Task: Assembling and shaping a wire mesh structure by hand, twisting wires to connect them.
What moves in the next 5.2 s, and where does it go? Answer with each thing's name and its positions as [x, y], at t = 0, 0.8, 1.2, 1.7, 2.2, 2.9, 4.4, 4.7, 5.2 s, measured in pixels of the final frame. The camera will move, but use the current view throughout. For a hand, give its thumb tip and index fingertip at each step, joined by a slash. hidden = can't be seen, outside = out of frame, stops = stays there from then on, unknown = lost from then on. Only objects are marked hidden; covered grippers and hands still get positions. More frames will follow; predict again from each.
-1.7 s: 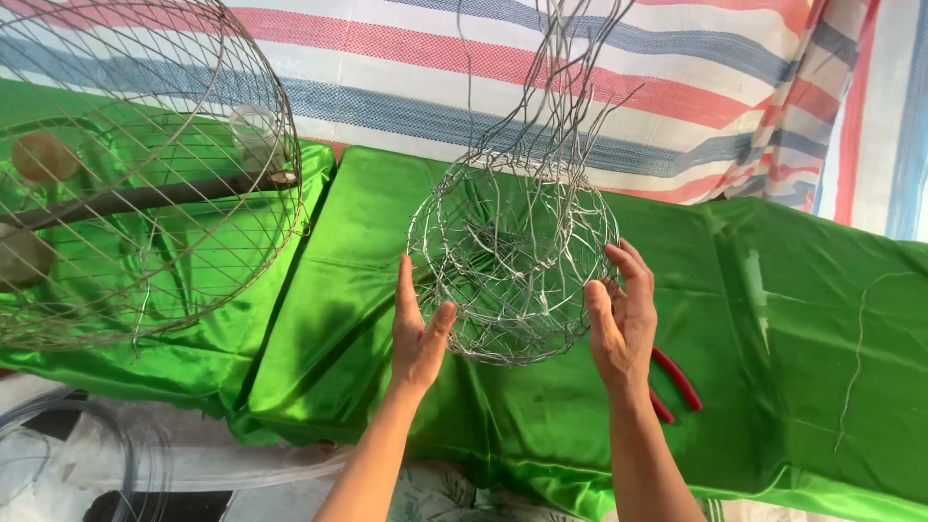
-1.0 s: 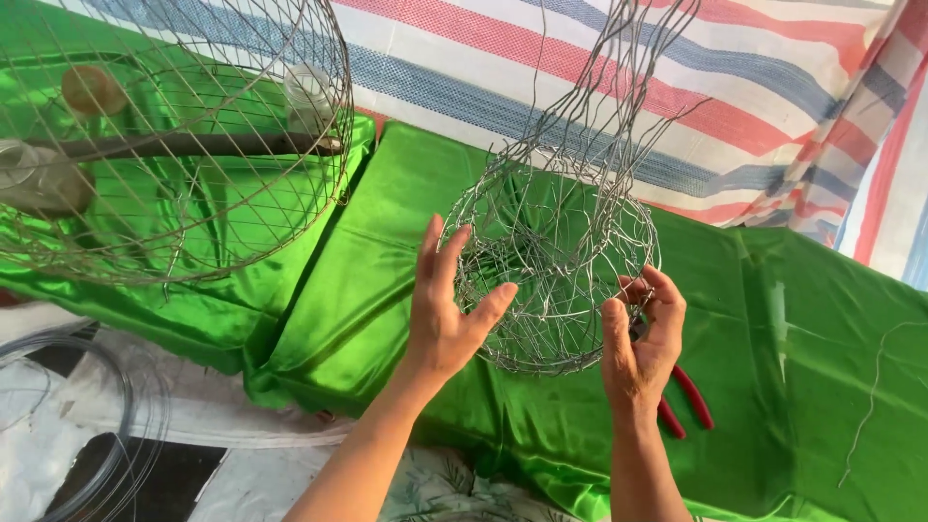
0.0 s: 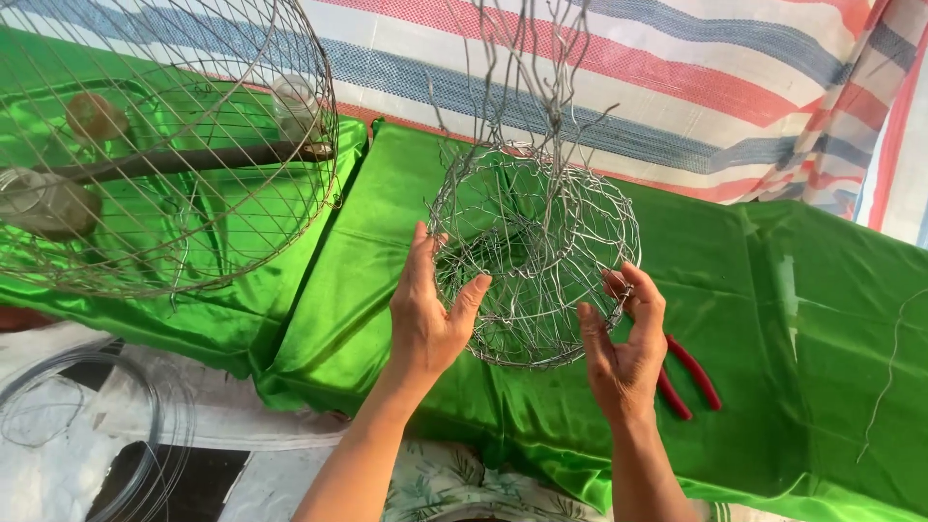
silver wire mesh basket frame: [535, 257] [537, 258] [544, 251] [537, 253] [532, 239] [536, 246] [511, 212] stops
left hand: [488, 278]/[440, 236] [493, 287]/[441, 243] [472, 287]/[424, 233] [441, 282]/[419, 246] [402, 225]/[431, 201] [417, 232]/[438, 210] [456, 269]/[413, 203] [453, 254]/[419, 206] [442, 242]/[420, 210]
right hand: [582, 304]/[628, 266] [591, 306]/[626, 271] [602, 308]/[644, 271] [631, 297]/[642, 260] [586, 333]/[616, 289] [649, 290]/[642, 271] [598, 262]/[577, 278] [584, 272]/[569, 277] [560, 275]/[562, 267]

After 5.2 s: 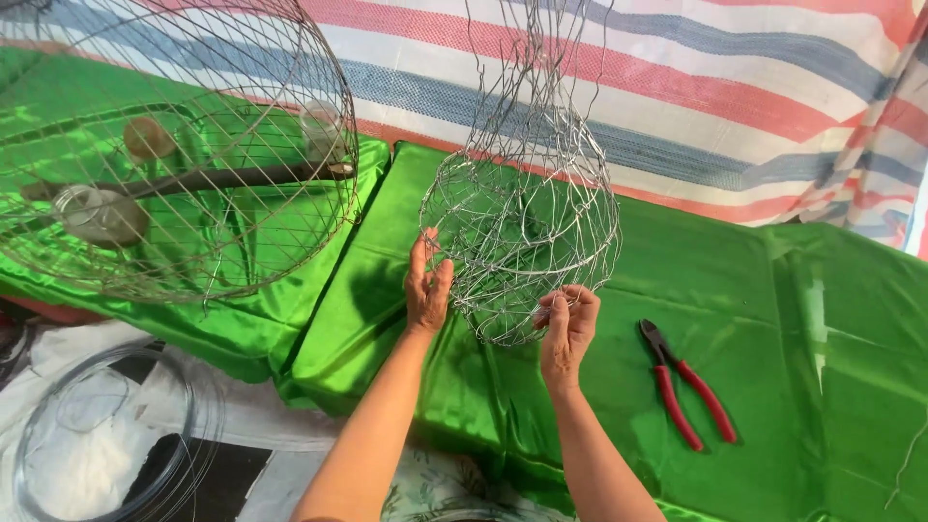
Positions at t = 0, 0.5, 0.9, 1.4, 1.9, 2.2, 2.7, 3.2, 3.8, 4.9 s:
right hand: [563, 299]/[566, 291] [561, 300]/[564, 291] [562, 299]/[566, 291] [559, 297]/[564, 288] [562, 303]/[565, 293] [561, 309]/[564, 298] [561, 307]/[562, 297] [549, 309]/[554, 290] [551, 309]/[558, 289] [578, 324]/[594, 297]

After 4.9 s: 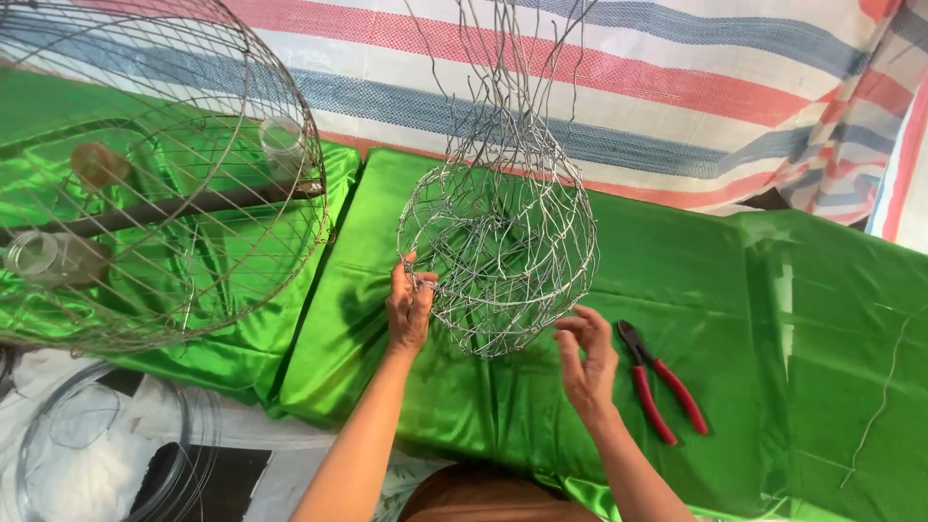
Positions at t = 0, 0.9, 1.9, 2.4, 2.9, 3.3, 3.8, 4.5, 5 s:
silver wire mesh basket frame: [497, 239] [498, 244] [499, 243] [499, 246] [503, 246] [502, 253] [502, 260] [500, 267] [493, 279]
left hand: [430, 284]/[415, 256] [429, 287]/[417, 256] [429, 291]/[416, 257] [427, 288]/[414, 258] [431, 287]/[420, 255] [424, 282]/[416, 252] [430, 262]/[432, 237] [410, 275]/[399, 259] [450, 344]/[413, 283]
right hand: [561, 333]/[576, 306] [532, 294]/[559, 267] [542, 281]/[559, 264] [544, 286]/[555, 271] [576, 279]/[581, 259] [563, 292]/[575, 265] [529, 359]/[549, 322] [543, 334]/[575, 289] [513, 369]/[541, 314]

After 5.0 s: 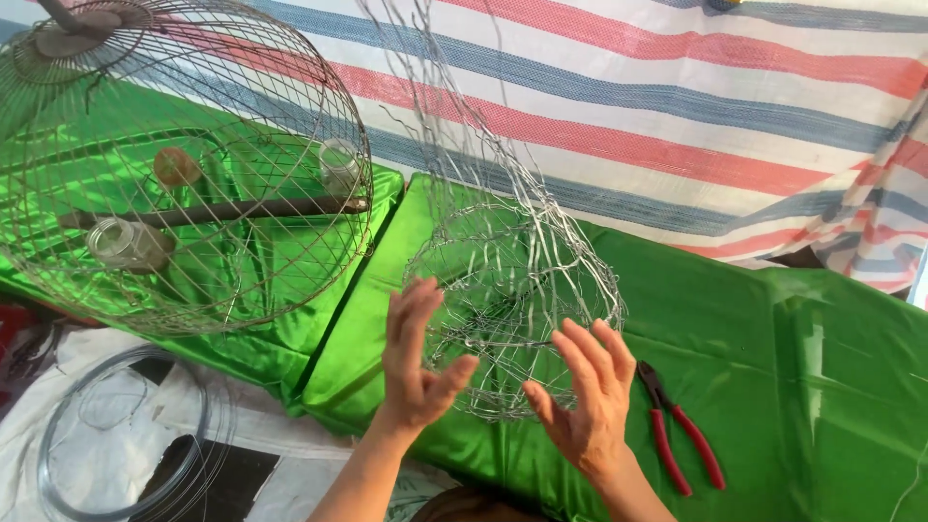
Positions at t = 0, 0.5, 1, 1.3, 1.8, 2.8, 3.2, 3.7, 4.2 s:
silver wire mesh basket frame: [513, 297] [496, 295] [496, 297] [497, 299] [496, 304] [518, 317] [514, 313] [500, 315] [500, 315]
left hand: [468, 352]/[439, 292] [455, 335]/[450, 324] [442, 324]/[448, 334] [435, 327]/[447, 324] [431, 333]/[446, 329] [429, 328]/[452, 303] [412, 307]/[402, 277] [483, 358]/[459, 315] [470, 359]/[466, 319]
right hand: [525, 385]/[557, 335] [541, 352]/[559, 314] [547, 354]/[563, 320] [552, 348]/[554, 324] [550, 373]/[582, 312] [627, 374]/[608, 344] [562, 400]/[575, 356] [533, 412]/[557, 363] [533, 419]/[557, 368]

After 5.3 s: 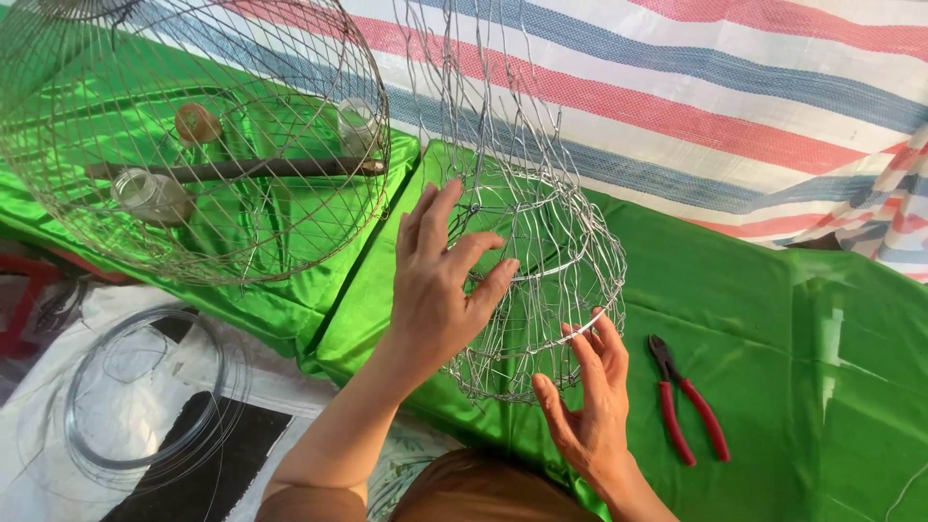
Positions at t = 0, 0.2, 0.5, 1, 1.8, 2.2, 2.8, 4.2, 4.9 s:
silver wire mesh basket frame: [515, 276] [517, 275] [517, 278] [518, 273] [482, 303] [485, 304] [479, 268] [487, 313] [493, 332]
left hand: [509, 262]/[498, 247] [503, 262]/[501, 246] [508, 267]/[504, 237] [453, 345]/[400, 273] [427, 401]/[369, 324] [438, 378]/[382, 320] [424, 349]/[399, 301] [444, 368]/[415, 333] [445, 383]/[416, 336]
right hand: [540, 379]/[568, 332] [541, 379]/[567, 333] [543, 379]/[569, 333] [541, 376]/[571, 331] [493, 419]/[516, 380] [496, 421]/[518, 382] [493, 372]/[511, 339] [535, 382]/[542, 358] [537, 399]/[542, 375]

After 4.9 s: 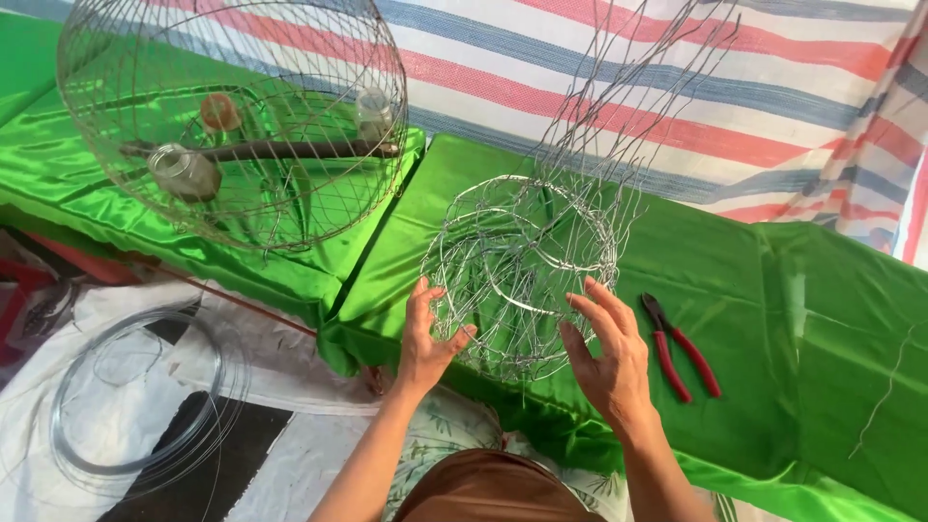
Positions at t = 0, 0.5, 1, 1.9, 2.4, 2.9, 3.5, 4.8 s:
silver wire mesh basket frame: [521, 273] [528, 272] [530, 265] [540, 248] [531, 247] [528, 234] [533, 224] [534, 237]
left hand: [476, 325]/[444, 291] [481, 340]/[451, 297] [481, 337]/[449, 294] [433, 261]/[452, 253] [447, 259]/[442, 255] [445, 263]/[426, 240] [513, 289]/[495, 256] [505, 300]/[486, 304]
right hand: [566, 322]/[570, 297] [587, 323]/[589, 299] [627, 301]/[632, 282] [584, 292]/[602, 252] [546, 310]/[561, 255] [532, 304]/[548, 253] [571, 281]/[586, 237] [621, 242]/[627, 218]

